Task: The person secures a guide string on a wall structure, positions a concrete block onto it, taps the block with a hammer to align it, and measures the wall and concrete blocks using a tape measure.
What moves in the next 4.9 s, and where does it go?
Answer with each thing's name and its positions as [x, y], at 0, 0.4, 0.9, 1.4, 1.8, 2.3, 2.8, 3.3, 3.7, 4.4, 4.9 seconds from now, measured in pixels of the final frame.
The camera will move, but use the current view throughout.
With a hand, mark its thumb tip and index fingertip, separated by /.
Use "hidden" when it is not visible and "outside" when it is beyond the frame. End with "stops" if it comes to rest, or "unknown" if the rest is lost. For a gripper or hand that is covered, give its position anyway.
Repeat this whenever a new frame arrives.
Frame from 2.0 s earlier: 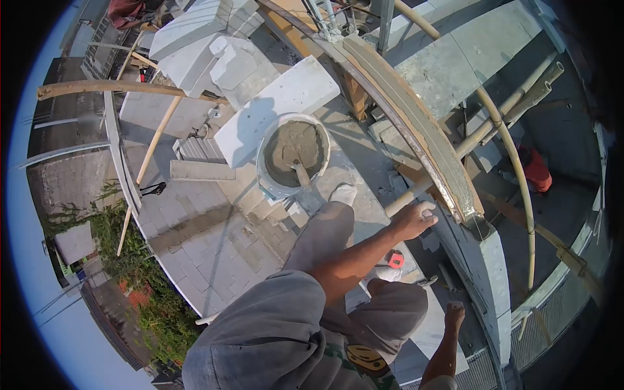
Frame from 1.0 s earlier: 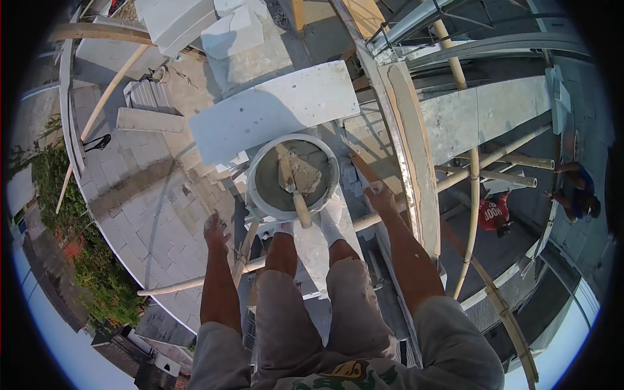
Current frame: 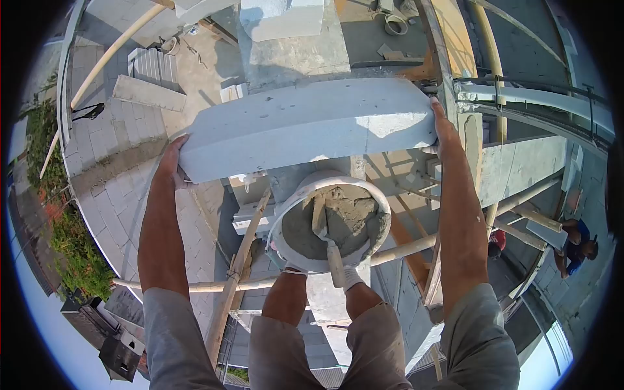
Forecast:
long white concrete block: [307, 122] [305, 98] [322, 100] [347, 115] [421, 172] [485, 330] [465, 357] [462, 370] [487, 378] [496, 323] [470, 309]
left hand: [187, 131]/[194, 144] [190, 105]/[172, 114] [210, 142]/[206, 91] [196, 138]/[212, 76] [139, 123]/outside [431, 314]/[553, 230] [484, 330]/[525, 305] [485, 352]/[516, 326] [514, 365]/[545, 333] [527, 279]/[545, 282] [490, 267]/[513, 270]
right hand: [434, 98]/[431, 117] [424, 69]/[437, 86] [372, 122]/[363, 68] [400, 141]/[396, 94] [443, 226]/[485, 167] [448, 354]/[490, 322] [415, 383]/[453, 361] outside/[444, 376] outside/[474, 379] [470, 342]/[496, 332] [446, 328]/[475, 318]

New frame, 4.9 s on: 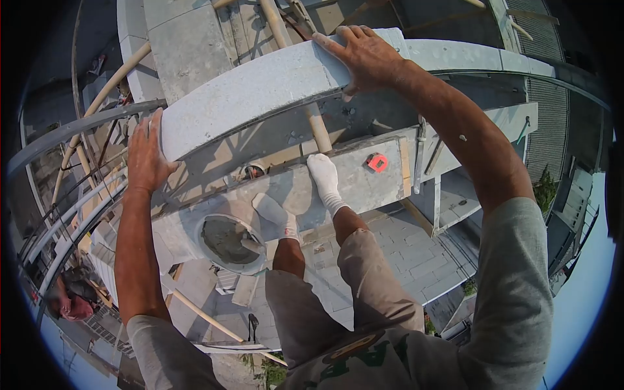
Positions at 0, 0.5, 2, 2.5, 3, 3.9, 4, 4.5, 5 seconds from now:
long white concrete block: [273, 86] [283, 81] [250, 92] [258, 86] [262, 82] [262, 83] [261, 83] [255, 85] [254, 86]
left hand: [169, 163]/[157, 108] [183, 155]/[173, 100] [201, 161]/[178, 153] [203, 144]/[191, 131] [199, 142]/[185, 131] stops
right hand: [352, 89]/[317, 37] [358, 86]/[324, 38] [386, 34]/[390, 32] [388, 28]/[394, 33] [387, 30]/[392, 32] stops

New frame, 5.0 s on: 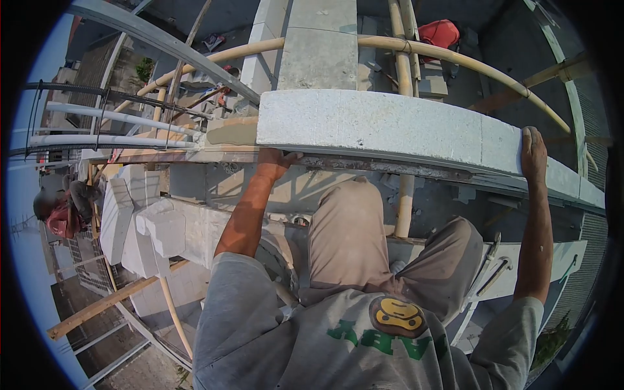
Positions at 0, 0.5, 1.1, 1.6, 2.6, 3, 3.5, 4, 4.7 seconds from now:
long white concrete block: [392, 127] [399, 129] [413, 133] [435, 130] [453, 144] [461, 146] [463, 137] [464, 132] [458, 140]
metal claw hammer: [494, 275] [494, 275] [494, 275] [494, 275] [494, 275] [494, 275] [497, 274] [490, 274] [514, 269]
left hand: [301, 157]/[287, 135] [301, 157]/[286, 137] [292, 183]/[281, 168] [456, 124]/[443, 88] [458, 139]/[441, 105] [457, 136]/[442, 102] [454, 132]/[437, 97] [458, 135]/[439, 97] [462, 142]/[440, 103]
right hand: [527, 131]/[526, 131] [527, 131]/[526, 131] [527, 132]/[526, 134] [525, 132]/[526, 133] [544, 142]/[550, 131] [521, 269]/[517, 273] [485, 282]/[486, 287] [480, 286]/[481, 290] [508, 277]/[507, 284]

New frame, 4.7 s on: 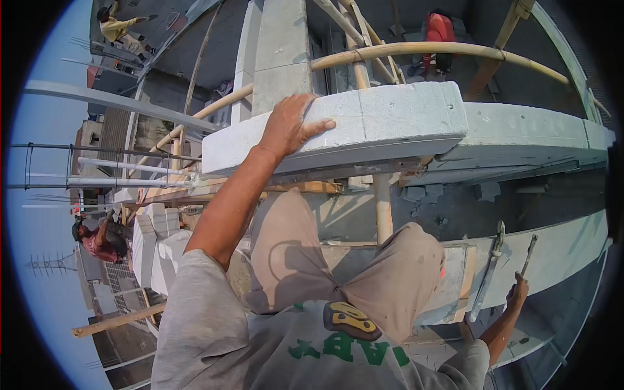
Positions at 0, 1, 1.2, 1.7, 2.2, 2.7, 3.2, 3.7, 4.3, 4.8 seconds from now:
long white concrete block: [341, 127] [298, 141] [279, 140] [292, 136] [290, 133] [295, 140] [297, 145] [293, 135] [303, 137] [308, 137]
metal claw hammer: [527, 261] [160, 177] [169, 178] [158, 187] [148, 180] [155, 187] [163, 182] [142, 145] [429, 69] [453, 104]
left hand: [334, 127]/[314, 101] [346, 121]/[327, 92] [320, 109]/[296, 76] [330, 120]/[314, 82] [333, 126]/[309, 84] [335, 130]/[317, 86] [341, 118]/[320, 86] [334, 121]/[317, 100] [333, 126]/[314, 101] [336, 128]/[314, 99]
right hand: [519, 273]/[519, 281] [158, 161]/[162, 154] [165, 166]/[168, 158] [162, 171]/[165, 170] [153, 164]/[154, 159] [158, 172]/[160, 169] [170, 168]/[173, 163] [151, 133]/[153, 124] [389, 129]/[417, 120] [436, 157]/[456, 147]

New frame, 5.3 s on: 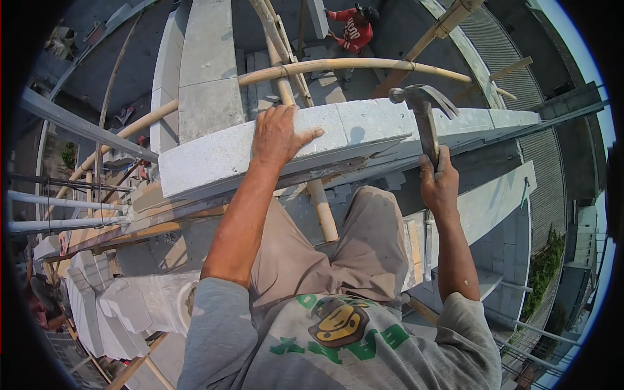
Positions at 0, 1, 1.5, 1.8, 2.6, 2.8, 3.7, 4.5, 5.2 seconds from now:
long white concrete block: [291, 143] [269, 144] [270, 144] [267, 142] [268, 146] [274, 146] [300, 140] stops
metal claw hammer: [426, 125] [422, 126] [413, 131] [418, 134] [428, 158] [432, 161] [447, 175] [435, 207] [413, 226]
right hand: [421, 159]/[428, 154] [417, 159]/[422, 154] [413, 160]/[418, 158] [413, 168]/[416, 167] [418, 188]/[417, 187] [420, 191]/[420, 191] [434, 196]/[433, 198] [426, 222]/[425, 225] [407, 239]/[407, 243]

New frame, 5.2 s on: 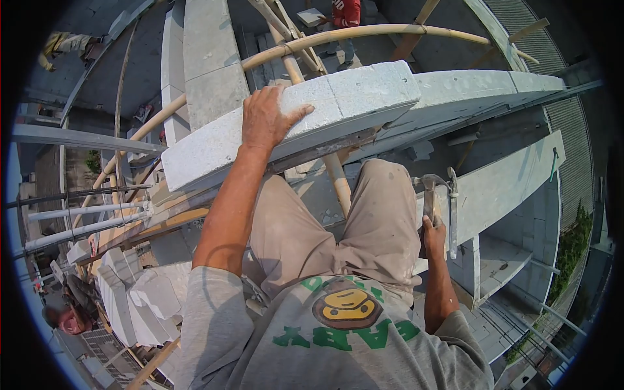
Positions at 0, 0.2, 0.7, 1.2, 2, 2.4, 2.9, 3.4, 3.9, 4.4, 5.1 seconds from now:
long white concrete block: [293, 122] [294, 120] [299, 117] [298, 117] [295, 119] [295, 119] [293, 119] [290, 120] [286, 119] [272, 111] [283, 103]
metal claw hammer: [431, 202] [436, 190] [405, 151] [343, 175] [337, 173] [336, 177] [340, 187] [331, 180] [343, 170] [355, 200] [349, 205]
left hand: [313, 111]/[282, 88] [312, 110]/[283, 89] [312, 112]/[284, 90] [311, 112]/[282, 89] [311, 111]/[281, 90] [311, 112]/[282, 90] [312, 110]/[282, 88] [312, 114]/[281, 88] [299, 137]/[271, 93] [294, 130]/[266, 88] [294, 129]/[268, 90]
right hand: [424, 216]/[425, 221] [431, 208]/[433, 207] [424, 168]/[429, 158] [368, 175]/[366, 157] [365, 172]/[360, 156] [365, 174]/[359, 157] [367, 177]/[360, 163] [362, 175]/[353, 162] [370, 175]/[368, 158] [386, 210]/[386, 196] [376, 210]/[377, 202]

